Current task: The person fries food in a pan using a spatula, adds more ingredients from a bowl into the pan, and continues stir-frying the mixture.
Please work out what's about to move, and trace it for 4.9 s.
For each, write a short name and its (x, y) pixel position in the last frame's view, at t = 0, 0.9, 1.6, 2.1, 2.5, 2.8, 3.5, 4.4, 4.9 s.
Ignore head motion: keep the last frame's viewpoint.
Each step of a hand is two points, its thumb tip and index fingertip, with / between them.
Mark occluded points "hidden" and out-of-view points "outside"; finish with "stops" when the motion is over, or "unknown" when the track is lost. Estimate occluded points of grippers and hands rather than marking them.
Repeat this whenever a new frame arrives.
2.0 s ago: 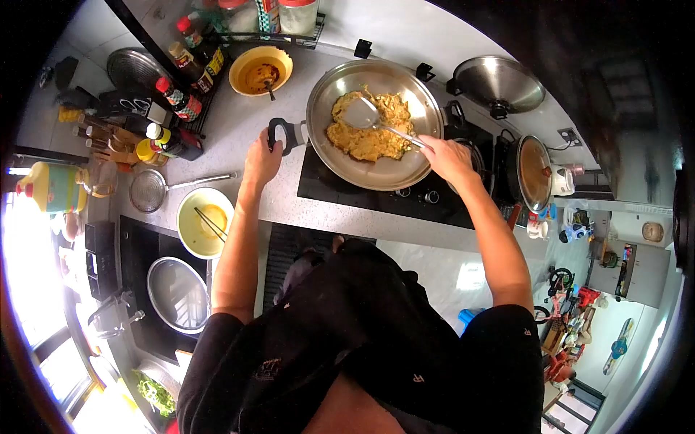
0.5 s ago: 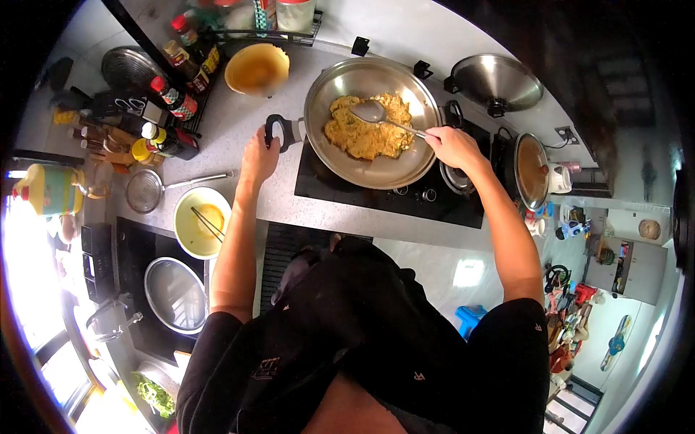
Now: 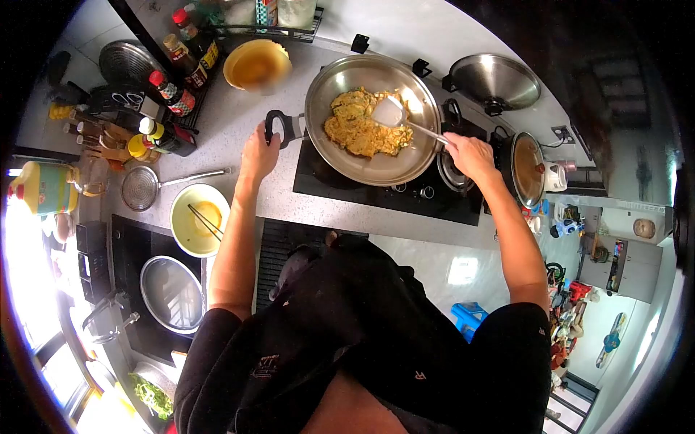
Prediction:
metal spatula: (408, 123) (440, 142) (395, 115) (389, 122) (415, 118) (426, 104) (382, 89) (389, 106) (389, 97)
fried egg omelette: (367, 126) (365, 123) (349, 116) (349, 121) (361, 121) (352, 126) (334, 127) (357, 124) (359, 125)
right hand: (449, 142)/(447, 135) (479, 149)/(480, 148) (425, 128)/(421, 119) (417, 135)/(412, 136) (446, 138)/(443, 142) (456, 114)/(459, 112) (424, 99)/(426, 97) (434, 131)/(432, 118) (426, 115)/(424, 111)

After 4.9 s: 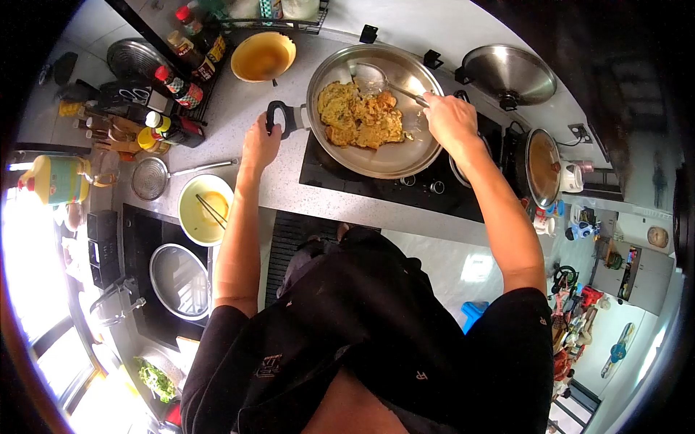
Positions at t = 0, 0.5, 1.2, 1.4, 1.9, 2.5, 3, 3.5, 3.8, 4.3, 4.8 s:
metal spatula: (393, 88) (398, 98) (435, 121) (413, 121) (414, 127) (422, 140) (416, 131) (415, 133) (414, 140) (404, 117) (402, 103)
right hand: (431, 106)/(431, 102) (433, 119)/(432, 107) (477, 122)/(480, 120) (449, 125)/(446, 123) (453, 133)/(447, 133) (477, 158)/(463, 146) (462, 159)/(461, 149) (454, 150)/(455, 152) (455, 159)/(461, 163) (447, 130)/(448, 129) (440, 114)/(442, 113)

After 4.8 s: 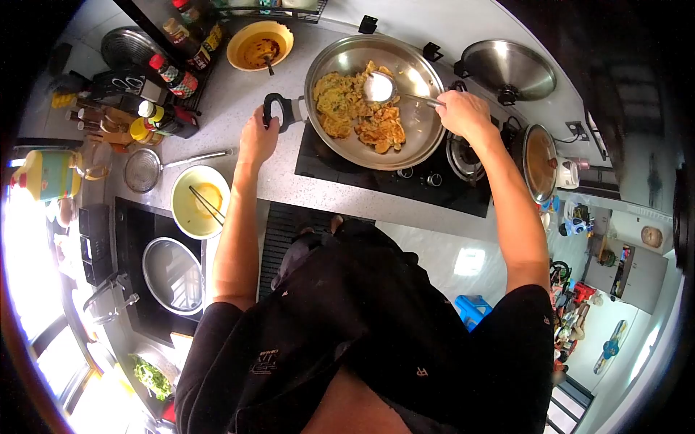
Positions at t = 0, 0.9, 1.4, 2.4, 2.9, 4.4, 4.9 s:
metal spatula: (402, 94) (406, 119) (377, 118) (401, 125) (395, 127) (408, 105) (373, 103)
right hand: (441, 106)/(443, 105) (457, 138)/(462, 143) (407, 137)/(412, 145) (447, 166)/(446, 152) (438, 166)/(437, 148) (446, 125)/(450, 126) (411, 120)/(402, 127)

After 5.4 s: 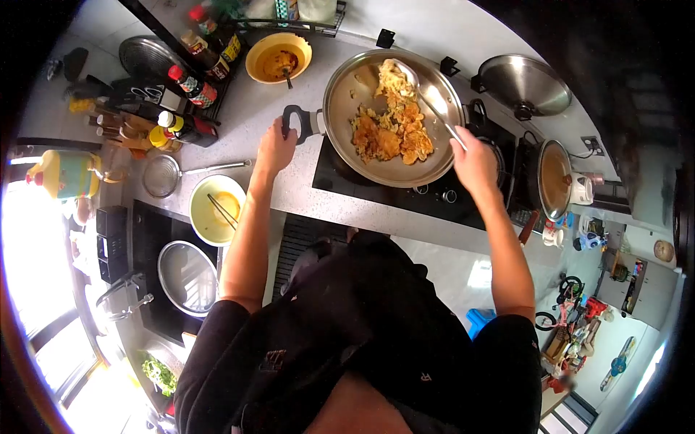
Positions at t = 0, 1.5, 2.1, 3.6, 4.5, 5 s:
metal spatula: (427, 102) (419, 137) (400, 129) (399, 137) (428, 132) (427, 136)
right hand: (455, 140)/(457, 130) (458, 165)/(459, 168) (442, 155)/(437, 164) (440, 158)/(442, 164) (467, 157)/(468, 163) (457, 162)/(458, 171)

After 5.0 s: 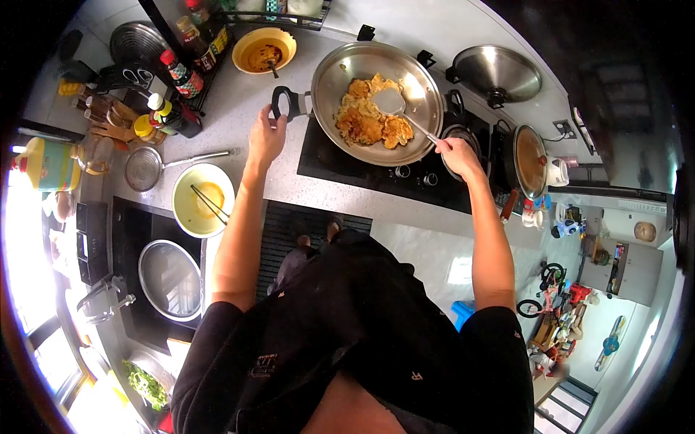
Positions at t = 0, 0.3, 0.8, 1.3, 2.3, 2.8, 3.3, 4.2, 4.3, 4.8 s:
metal spatula: (408, 118) (408, 130) (376, 142) (392, 173) (387, 162) stops
left hand: (283, 117)/(269, 107) (281, 149)/(274, 134) (382, 186)/(385, 194) (397, 193)/(391, 187) (408, 210)/(399, 197) (409, 209)/(400, 200) (409, 206)/(401, 202) (404, 204)/(398, 202) stops
right hand: (438, 141)/(439, 151) (440, 151)/(442, 162) (384, 206)/(371, 210) (396, 176)/(414, 159) (400, 169)/(406, 169) stops

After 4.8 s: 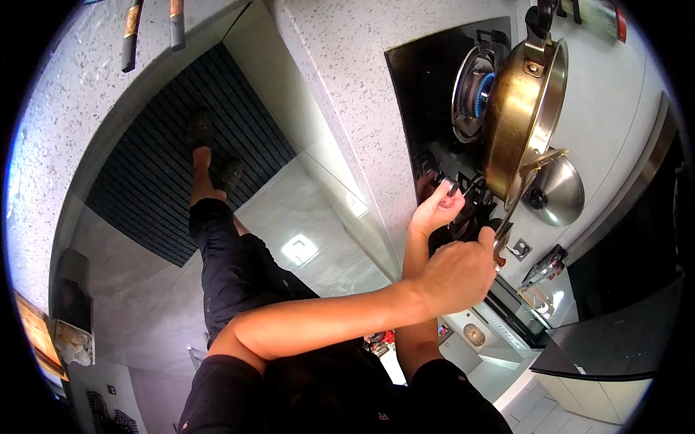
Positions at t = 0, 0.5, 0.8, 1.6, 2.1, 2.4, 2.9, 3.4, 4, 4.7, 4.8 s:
metal spatula: (516, 200) (513, 213) (510, 200) (546, 171) (552, 177) (563, 180) (575, 158) (583, 178) (572, 194) (579, 190) (583, 195)
fried egg omelette: (527, 123) (527, 123) (527, 123) (529, 130) (537, 134) (546, 137) (554, 139) (567, 149) (570, 152) (576, 158) (581, 160)
left hand: (487, 264)/(479, 252) (487, 268)/(482, 247) (494, 266)/(481, 250) (500, 210)/(481, 175) (548, 144)/(521, 119) (535, 101)/(503, 81) (529, 59)/(485, 41) (514, 48)/(480, 41) (506, 41)/(475, 31) (482, 8)/(453, 9) (491, 13)/(461, 13)
right hand: (447, 182)/(450, 185) (455, 193)/(459, 186) (478, 250)/(465, 224) (540, 214)/(538, 200) (546, 221)/(544, 207) (553, 228)/(556, 215) (562, 213)/(569, 195) (569, 236)/(575, 221) (556, 252)/(565, 233) (561, 258)/(573, 234) (565, 260)/(579, 236)

